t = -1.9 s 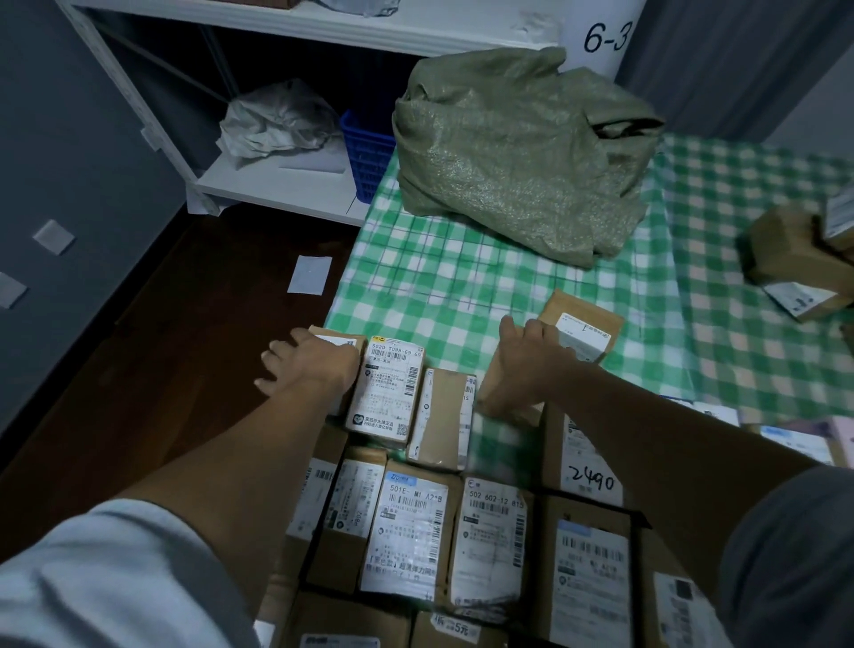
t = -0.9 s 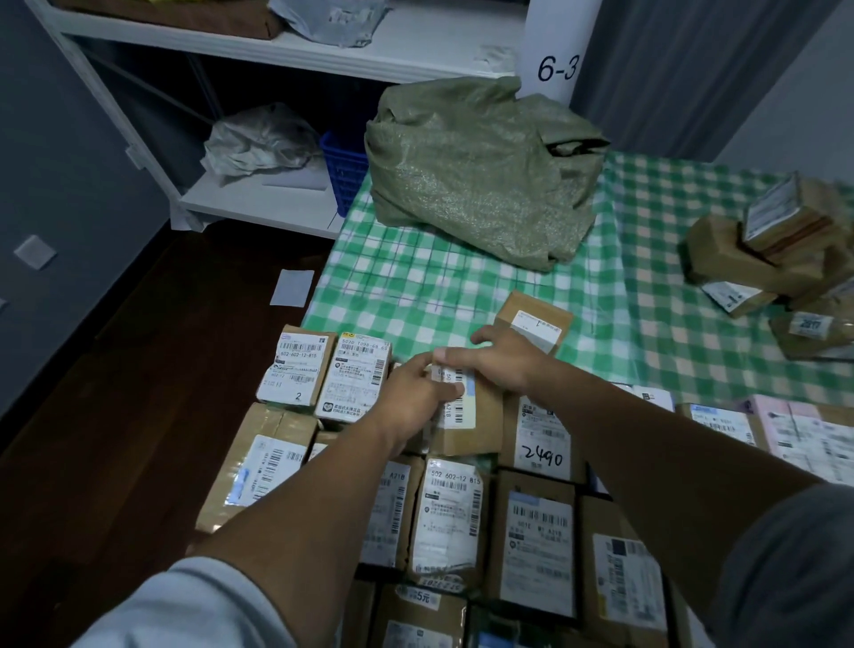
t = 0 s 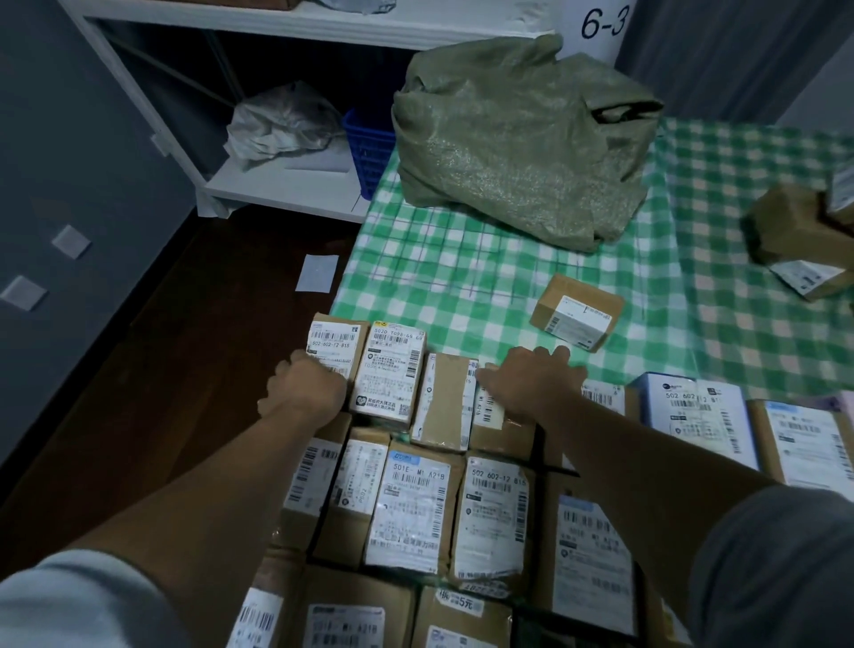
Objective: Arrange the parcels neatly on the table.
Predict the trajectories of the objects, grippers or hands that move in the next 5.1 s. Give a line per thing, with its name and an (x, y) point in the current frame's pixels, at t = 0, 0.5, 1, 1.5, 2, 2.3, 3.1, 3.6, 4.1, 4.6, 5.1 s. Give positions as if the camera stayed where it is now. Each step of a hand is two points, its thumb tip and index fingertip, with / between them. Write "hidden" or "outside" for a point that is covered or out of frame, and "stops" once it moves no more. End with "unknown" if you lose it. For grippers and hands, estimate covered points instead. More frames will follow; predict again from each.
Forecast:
small brown box with white label: (576, 314) (580, 305) (560, 307) (460, 272) (364, 281) (362, 291) (347, 282) (359, 295) (359, 295) (359, 295) hidden
left hand: (334, 379)/(307, 369) (387, 339)/(347, 321) (410, 343)/(360, 325) (379, 317)/(345, 315) (320, 298)/(335, 298) (328, 311)/(337, 313) (380, 304)/(367, 279) (730, 421)/(642, 359) outside outside outside
right hand: (483, 368)/(517, 363) (549, 337)/(569, 306) (559, 335)/(587, 289) (450, 271)/(466, 276) (356, 286)/(366, 299) (358, 298)/(365, 303) (443, 294)/(469, 303) outside outside outside outside

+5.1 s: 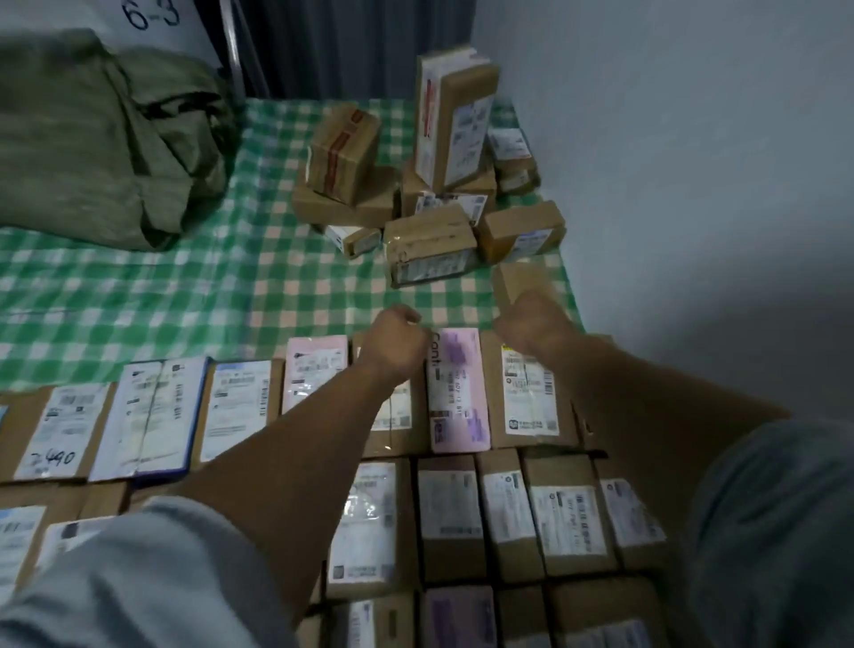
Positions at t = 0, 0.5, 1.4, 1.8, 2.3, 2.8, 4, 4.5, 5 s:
flat brown box with taped white label: (523, 289) (526, 294) (547, 289) (552, 297) (543, 275) (531, 287) (559, 288) (560, 285) (567, 276)
left hand: (425, 337)/(421, 327) (478, 342)/(470, 353) (496, 348)/(464, 342) (496, 345)/(462, 338) (496, 348)/(465, 339) (494, 342)/(469, 338) (497, 352)/(459, 341) (495, 350)/(469, 346) (486, 363)/(471, 353)
right hand: (502, 320)/(510, 323) (510, 311)/(546, 286) (529, 309)/(567, 293) (541, 298)/(555, 307) (523, 304)/(560, 263) (552, 301)/(520, 255) (533, 304)/(554, 272) (533, 313)/(547, 281) (503, 252)/(497, 219)

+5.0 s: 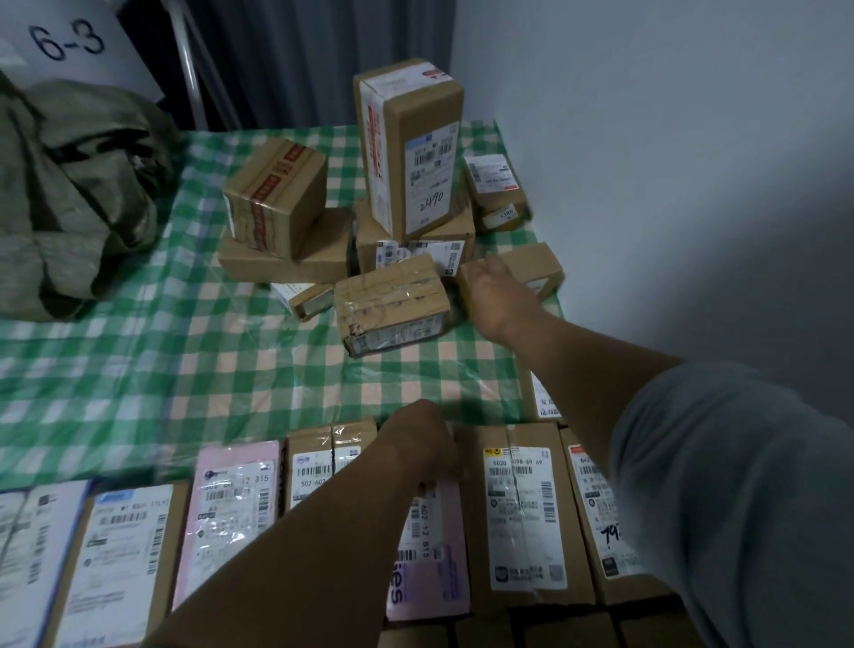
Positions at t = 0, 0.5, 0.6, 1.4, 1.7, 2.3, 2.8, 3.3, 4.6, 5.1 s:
flat brown box with taped white label: (542, 391) (542, 391) (542, 391) (542, 391) (542, 391) (542, 391) (558, 372) (559, 375) hidden (522, 415)
brown box with yellow tape: (518, 275) (509, 277) (509, 271) (460, 328) (455, 318) (484, 299) (487, 360) (493, 375) (490, 383) (490, 383)
worn brown box with clear tape: (391, 305) (391, 305) (391, 305) (391, 305) (391, 305) (391, 305) (391, 305) (391, 305) (346, 340) (409, 371)
left hand: (460, 475)/(438, 464) (465, 475)/(432, 443) (465, 472)/(431, 442) (420, 344)/(438, 353) (477, 335)/(474, 349) (480, 325)/(478, 328) (471, 361)/(462, 368) (464, 393)/(459, 389) (301, 386)/(287, 356) (380, 378)/(374, 342)
right hand: (483, 309)/(474, 266) (496, 303)/(473, 257) (508, 300)/(481, 248) (473, 399)/(437, 369) (474, 405)/(447, 386) (482, 374)/(469, 358) (578, 391)/(566, 382) (581, 394)/(573, 386) (378, 335)/(404, 269) (397, 331)/(385, 282)

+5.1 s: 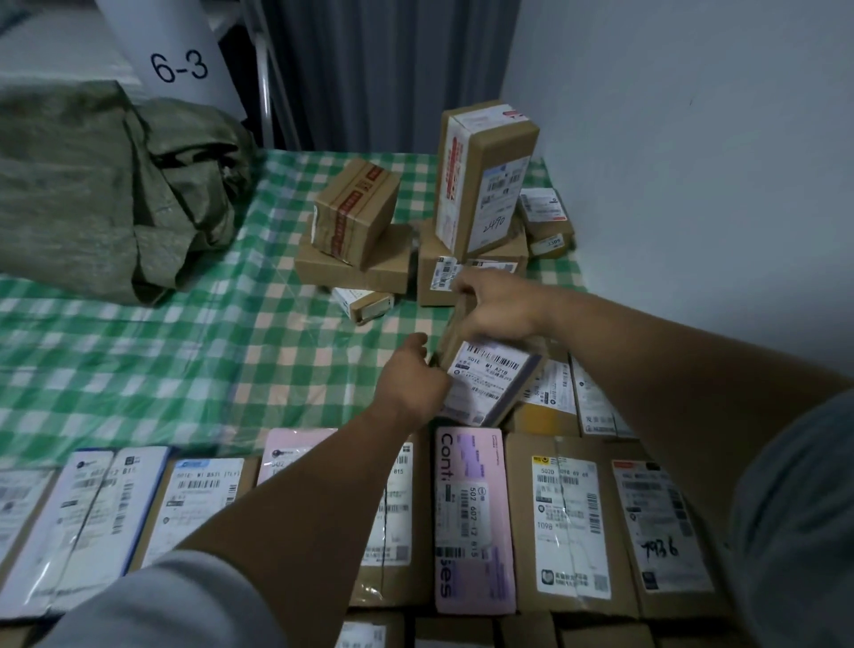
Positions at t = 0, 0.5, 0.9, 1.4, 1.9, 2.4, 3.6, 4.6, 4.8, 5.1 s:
worn brown box with clear tape: (483, 367) (472, 358) (471, 372) (455, 370) stops
long box marked 2490 with red and white tape: (483, 179) (483, 179) (483, 179) (482, 179) (474, 190) (347, 281) outside outside stops
left hand: (441, 378)/(435, 345) (429, 382)/(432, 369) (417, 373)/(413, 361) (392, 302)/(392, 269) (354, 330)/(348, 298) (258, 371)/(240, 330) outside outside outside outside
right hand: (463, 335)/(451, 291) (484, 335)/(482, 305) (487, 323)/(493, 304) (460, 166)/(516, 107) (458, 162)/(516, 120) (275, 201)/(353, 197) outside outside outside outside

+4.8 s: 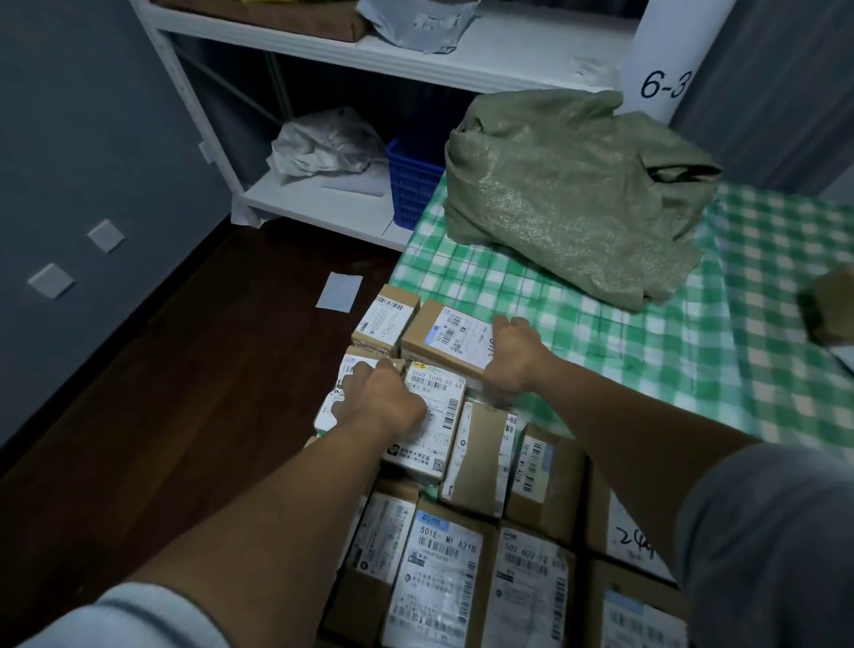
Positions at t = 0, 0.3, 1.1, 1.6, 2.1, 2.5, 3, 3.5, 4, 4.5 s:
long box marked 2490 with red and white tape: (458, 342) (463, 347) (445, 358) stops
left hand: (408, 403)/(392, 375) (426, 397)/(408, 366) (831, 392)/(781, 356) (838, 416)/(813, 408) (839, 437)/(808, 431) (843, 444)/(816, 437) outside outside outside outside
right hand: (495, 374)/(496, 331) (519, 372)/(528, 327) outside outside outside outside outside outside outside outside

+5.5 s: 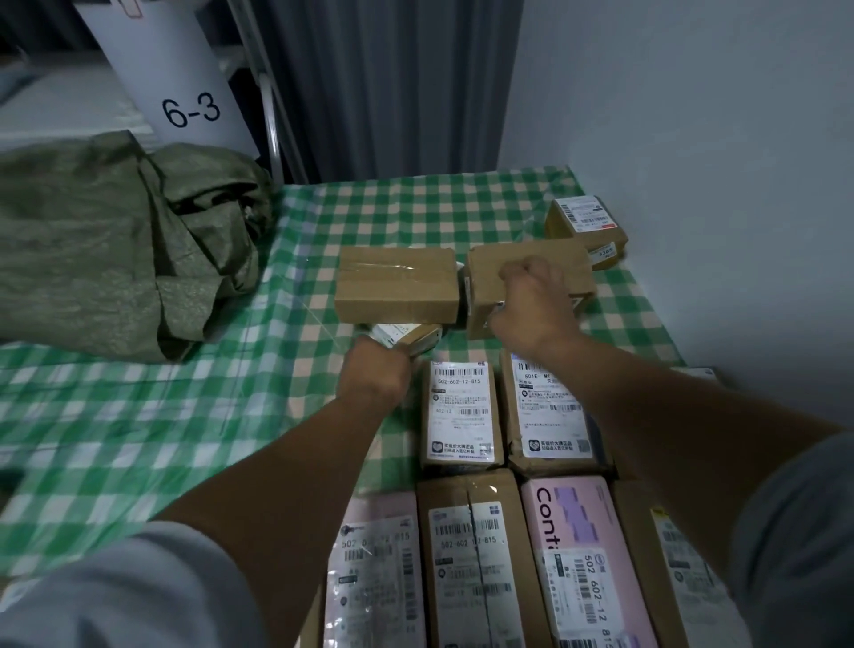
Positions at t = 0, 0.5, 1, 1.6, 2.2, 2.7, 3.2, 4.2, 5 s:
wide brown box with yellow-cornered label: (398, 283) (402, 282) (366, 313) (292, 380) (295, 365) (325, 399) (311, 426) (308, 445) (318, 437)
tiny brown box with white labels: (406, 337) (406, 337) (406, 337) (406, 337) (406, 337) (406, 337) (406, 337) (387, 320) (356, 432)
left hand: (401, 346)/(391, 352) (367, 319)/(349, 297) (300, 350)/(293, 309) (148, 412)/(140, 364) (191, 393)/(209, 402) (271, 431)/(269, 404) (243, 451)/(245, 444) (341, 457)/(273, 375) (312, 435)/(284, 393)
right hand: (497, 313)/(502, 274) (425, 323)/(435, 298) (413, 348)/(409, 279) (293, 376)/(314, 311) (307, 357)/(320, 359) (421, 391)/(419, 394) (357, 420)/(361, 423) (383, 353)/(417, 317) (320, 433)/(393, 386)

